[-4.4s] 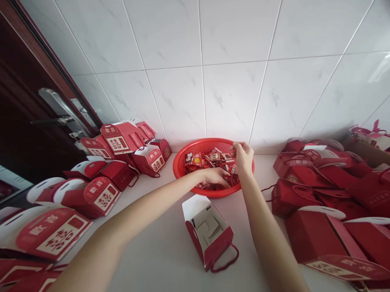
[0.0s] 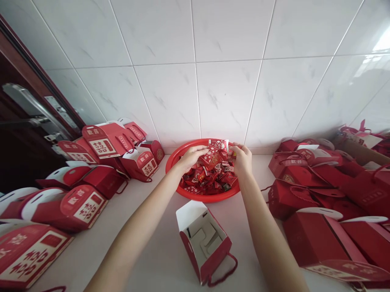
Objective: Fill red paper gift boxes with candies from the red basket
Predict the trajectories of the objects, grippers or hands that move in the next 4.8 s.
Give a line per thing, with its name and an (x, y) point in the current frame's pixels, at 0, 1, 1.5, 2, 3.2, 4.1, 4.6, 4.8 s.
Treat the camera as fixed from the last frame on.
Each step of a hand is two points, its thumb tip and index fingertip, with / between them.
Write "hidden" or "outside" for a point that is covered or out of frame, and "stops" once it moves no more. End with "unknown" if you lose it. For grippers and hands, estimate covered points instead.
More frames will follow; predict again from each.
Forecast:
bunch of red wrapped candies: (229, 149) (219, 154) (217, 151) (229, 148) (227, 151) stops
left hand: (211, 150)/(209, 150) (213, 147)/(212, 148) (216, 154)/(214, 147) (215, 184)/(210, 179) (207, 166)/(206, 163) (212, 192)/(218, 186) (212, 168)/(216, 161) (212, 166)/(214, 157)
right hand: (230, 148)/(234, 145) (216, 148)/(216, 148) (214, 148)/(214, 148) (227, 142)/(226, 145) stops

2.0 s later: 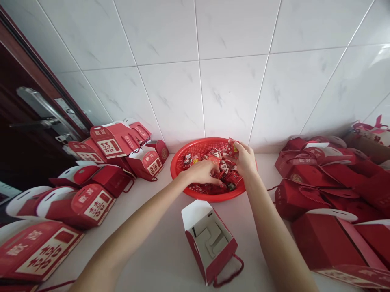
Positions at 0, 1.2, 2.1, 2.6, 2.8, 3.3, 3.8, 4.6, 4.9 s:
bunch of red wrapped candies: (233, 147) (232, 150) (232, 151) (233, 151) (233, 151) (233, 151) (229, 151) (224, 146) (224, 158)
dark red and black wrapped candy: hidden hidden hidden hidden hidden (209, 154) (214, 151) (207, 146) (212, 159)
left hand: (220, 184)/(215, 178) (211, 165)/(211, 162) (216, 191)/(223, 186) (217, 167)/(220, 160) (216, 166)/(218, 156) (218, 154)/(218, 154) (215, 148)/(221, 148) (203, 149)/(203, 145) (215, 166)/(218, 161)
right hand: (232, 141)/(231, 144) (231, 142)/(229, 144) (230, 142)/(228, 146) (232, 142)/(230, 145) (232, 143)/(229, 145) (232, 142)/(229, 145) (220, 150)/(225, 150) (224, 142)/(225, 144) (221, 154)/(223, 155)

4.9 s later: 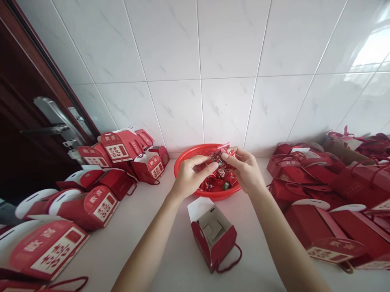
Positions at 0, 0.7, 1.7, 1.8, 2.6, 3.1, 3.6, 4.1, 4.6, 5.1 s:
bunch of red wrapped candies: (225, 156) (213, 188) (213, 193) (207, 206) (210, 223) (213, 236) (213, 236) (213, 236) (213, 236) hidden
dark red and black wrapped candy: (214, 159) (189, 161) (194, 184) (191, 208) (190, 269) (208, 199) (208, 210) (211, 238) (211, 238) hidden
red and white wrapped candy: hidden hidden hidden hidden hidden hidden (195, 182) (202, 188) (212, 204) hidden
left hand: (217, 164)/(219, 161) (188, 163)/(189, 158) (187, 180)/(191, 181) (188, 204)/(195, 204) (195, 276)/(204, 274) (207, 196)/(209, 195) (198, 183)/(202, 183) (204, 191)/(205, 179) (205, 210)/(200, 201) (199, 206)/(199, 205)
right hand: (223, 154)/(224, 155) (212, 186)/(216, 195) (213, 205)/(201, 186) (212, 215)/(204, 206) unknown

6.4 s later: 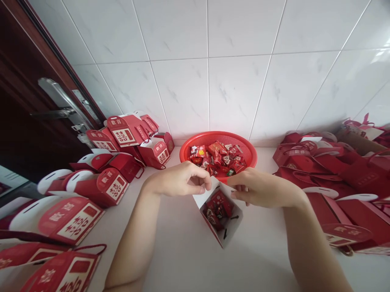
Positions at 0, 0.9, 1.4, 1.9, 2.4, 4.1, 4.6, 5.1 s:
red paper gift box with cord handles: (219, 213) (222, 217) (222, 211) (226, 209) (227, 210) (226, 209) stops
right hand: (236, 188)/(243, 193) (227, 186)/(230, 194) (220, 181)/(224, 189) (228, 179)/(233, 186) (227, 180)/(230, 187) (236, 177)/(239, 185) (235, 178)/(238, 186) (238, 177)/(240, 184)

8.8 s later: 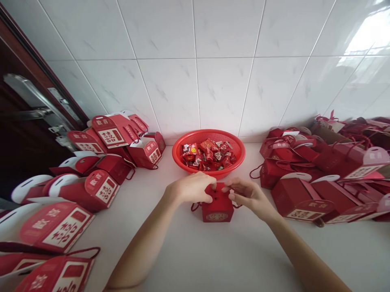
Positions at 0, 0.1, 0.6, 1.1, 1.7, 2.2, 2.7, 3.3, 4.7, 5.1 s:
red paper gift box with cord handles: (217, 204) (217, 203) (217, 204) (218, 203) (218, 201) (216, 200) (215, 200) (215, 200) (216, 200) (225, 192)
left hand: (209, 201)/(211, 195) (209, 201)/(212, 193) (209, 202)/(212, 193) (199, 198)/(211, 197) (200, 183)/(201, 187) (185, 182)/(193, 171) (213, 174)/(219, 173) (210, 194)/(217, 190) (215, 180)/(217, 172) (217, 173)/(223, 164)
right hand: (229, 194)/(224, 187) (225, 197)/(221, 191) (223, 198)/(221, 192) (224, 198)/(221, 192) (226, 197)/(222, 192) (225, 196)/(221, 193) (224, 196)/(220, 191) (224, 194)/(222, 187) (230, 182)/(227, 175) (222, 174)/(217, 163)

